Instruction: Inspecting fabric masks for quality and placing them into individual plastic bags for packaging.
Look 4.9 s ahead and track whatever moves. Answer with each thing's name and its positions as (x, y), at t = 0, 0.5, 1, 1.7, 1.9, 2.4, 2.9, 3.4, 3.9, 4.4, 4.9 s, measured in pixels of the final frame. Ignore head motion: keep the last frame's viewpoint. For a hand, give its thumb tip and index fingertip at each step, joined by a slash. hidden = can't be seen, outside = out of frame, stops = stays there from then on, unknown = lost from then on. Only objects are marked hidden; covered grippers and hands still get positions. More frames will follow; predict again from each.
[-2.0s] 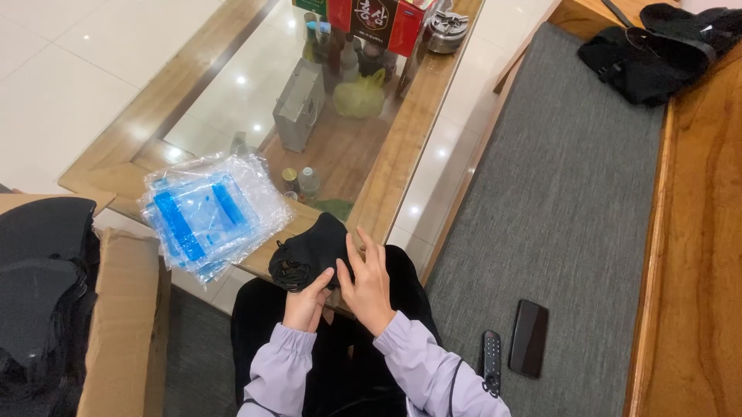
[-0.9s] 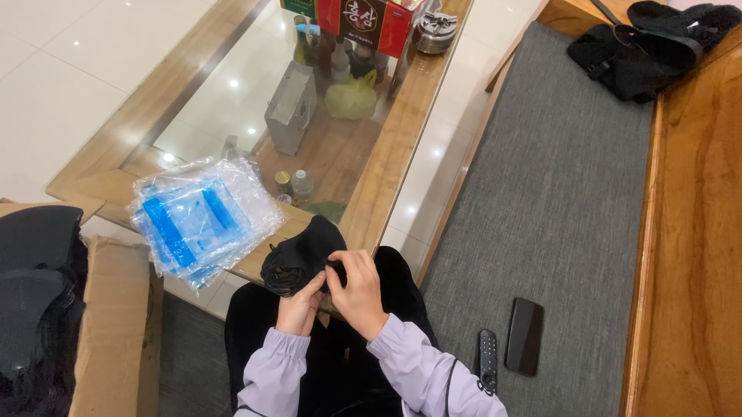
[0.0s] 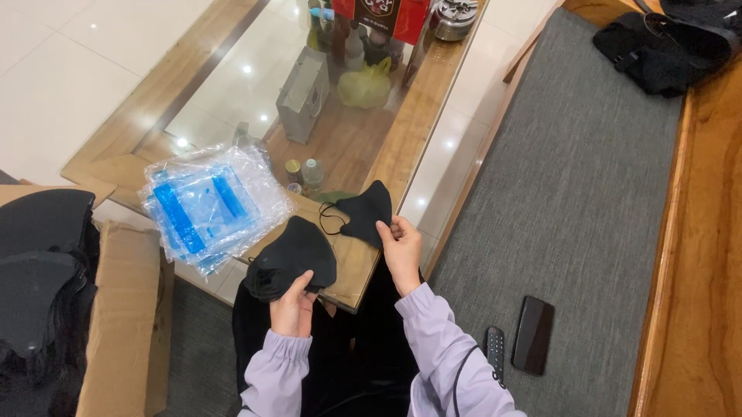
black fabric mask: hidden hidden hidden hidden hidden (309, 246) (361, 211) (363, 211) stops
left hand: (312, 272)/(291, 255) (319, 269)/(309, 249) (322, 269)/(308, 249) (330, 267)/(306, 249) (329, 268)/(306, 250) (331, 265)/(308, 244) (316, 272)/(304, 256) (319, 272)/(304, 251) (320, 272)/(304, 250) (321, 273)/(308, 251) (322, 272)/(314, 256)
right hand: (381, 223)/(382, 219) (377, 222)/(392, 200) (376, 221)/(381, 207) (345, 255)/(342, 234) (339, 261)/(339, 234) (337, 258)/(338, 251) (378, 223)/(382, 219) (368, 235)/(375, 214) (371, 232)/(377, 213) (346, 252)/(343, 234) (330, 269)/(331, 246)

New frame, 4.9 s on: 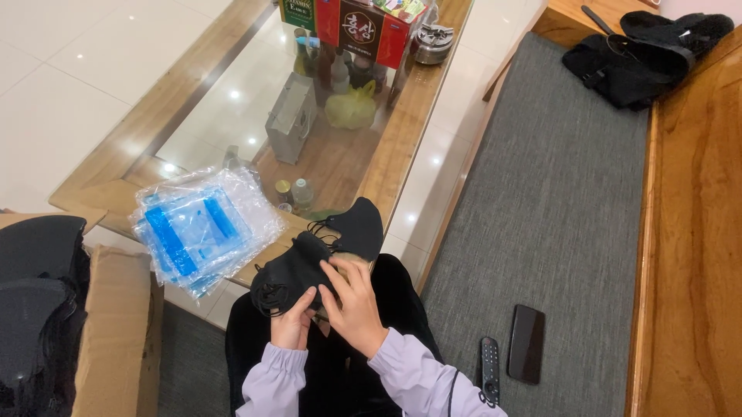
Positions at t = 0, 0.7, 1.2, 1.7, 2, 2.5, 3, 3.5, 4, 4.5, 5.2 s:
black fabric mask: (301, 266) (308, 258) (355, 228) (355, 227) (357, 225) (357, 225) (357, 225) hidden hidden hidden hidden
black fabric mask: hidden hidden hidden hidden hidden hidden (303, 265) (339, 229) (356, 227) stops
right hand: (322, 285)/(322, 263) (344, 261)/(343, 258) (372, 239)/(378, 228) (371, 239)/(377, 225) (344, 260)/(341, 248) (325, 282)/(327, 256) (331, 278)/(331, 272) (364, 241)/(365, 242) (373, 239)/(379, 227) (370, 239)/(373, 226) (327, 278)/(334, 248)

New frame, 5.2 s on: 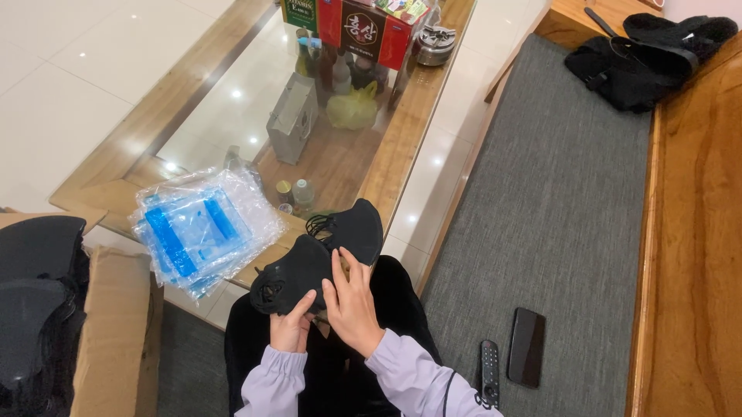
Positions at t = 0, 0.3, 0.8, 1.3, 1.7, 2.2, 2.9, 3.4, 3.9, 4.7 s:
black fabric mask: hidden (301, 270) (302, 270) (353, 230) (354, 231) (354, 230) (356, 230) (356, 230) (356, 230) hidden
black fabric mask: hidden hidden hidden hidden hidden hidden hidden (301, 270) (303, 270) (354, 232)
right hand: (327, 281)/(334, 251) (323, 286)/(323, 272) (327, 281)/(323, 277) (373, 241)/(376, 236) (371, 246)/(378, 228) (369, 244)/(373, 230) (337, 274)/(337, 253) (324, 288)/(324, 270) (329, 278)/(330, 272) (376, 238)/(375, 238)

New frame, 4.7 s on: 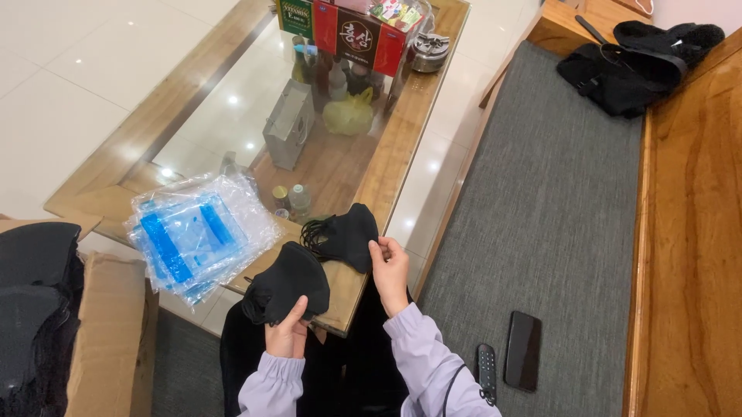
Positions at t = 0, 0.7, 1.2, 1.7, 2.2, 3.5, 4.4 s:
black fabric mask: hidden hidden hidden hidden (299, 276) (299, 273) (349, 235)
right hand: (372, 242)/(371, 243) (367, 243)/(371, 229) (346, 262)/(345, 244) (324, 287)/(325, 267) (323, 288)/(326, 262) (322, 284)/(328, 278) (362, 240)/(367, 228)

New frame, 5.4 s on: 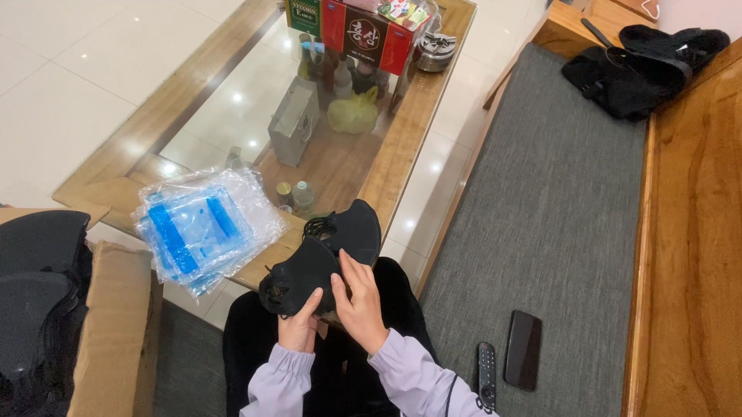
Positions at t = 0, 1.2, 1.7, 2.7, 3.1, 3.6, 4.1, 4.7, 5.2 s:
black fabric mask: hidden (320, 252) (352, 230) (355, 230) (355, 230) (355, 230) hidden hidden hidden
black fabric mask: hidden hidden hidden hidden hidden (303, 272) (338, 232) (353, 230) (353, 230)
right hand: (335, 277)/(341, 251) (354, 260)/(349, 264) (367, 242)/(373, 233) (339, 271)/(338, 253) (325, 289)/(328, 260) (325, 289)/(327, 282) (361, 248)/(364, 247) (366, 244)/(374, 230) (365, 244)/(367, 234)

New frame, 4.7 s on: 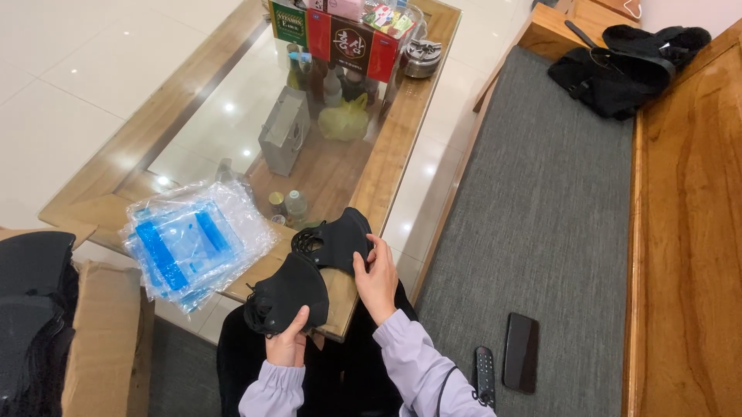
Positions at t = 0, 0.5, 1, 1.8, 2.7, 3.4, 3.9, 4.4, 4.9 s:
black fabric mask: hidden hidden hidden (295, 286) (342, 241) stops
right hand: (358, 254)/(366, 239) (357, 254)/(359, 243) (323, 290)/(325, 267) (316, 300)/(319, 295) (360, 247)/(363, 243) (360, 249)/(362, 234) (361, 247)/(365, 231) (325, 292)/(326, 269) (317, 304)/(322, 271)

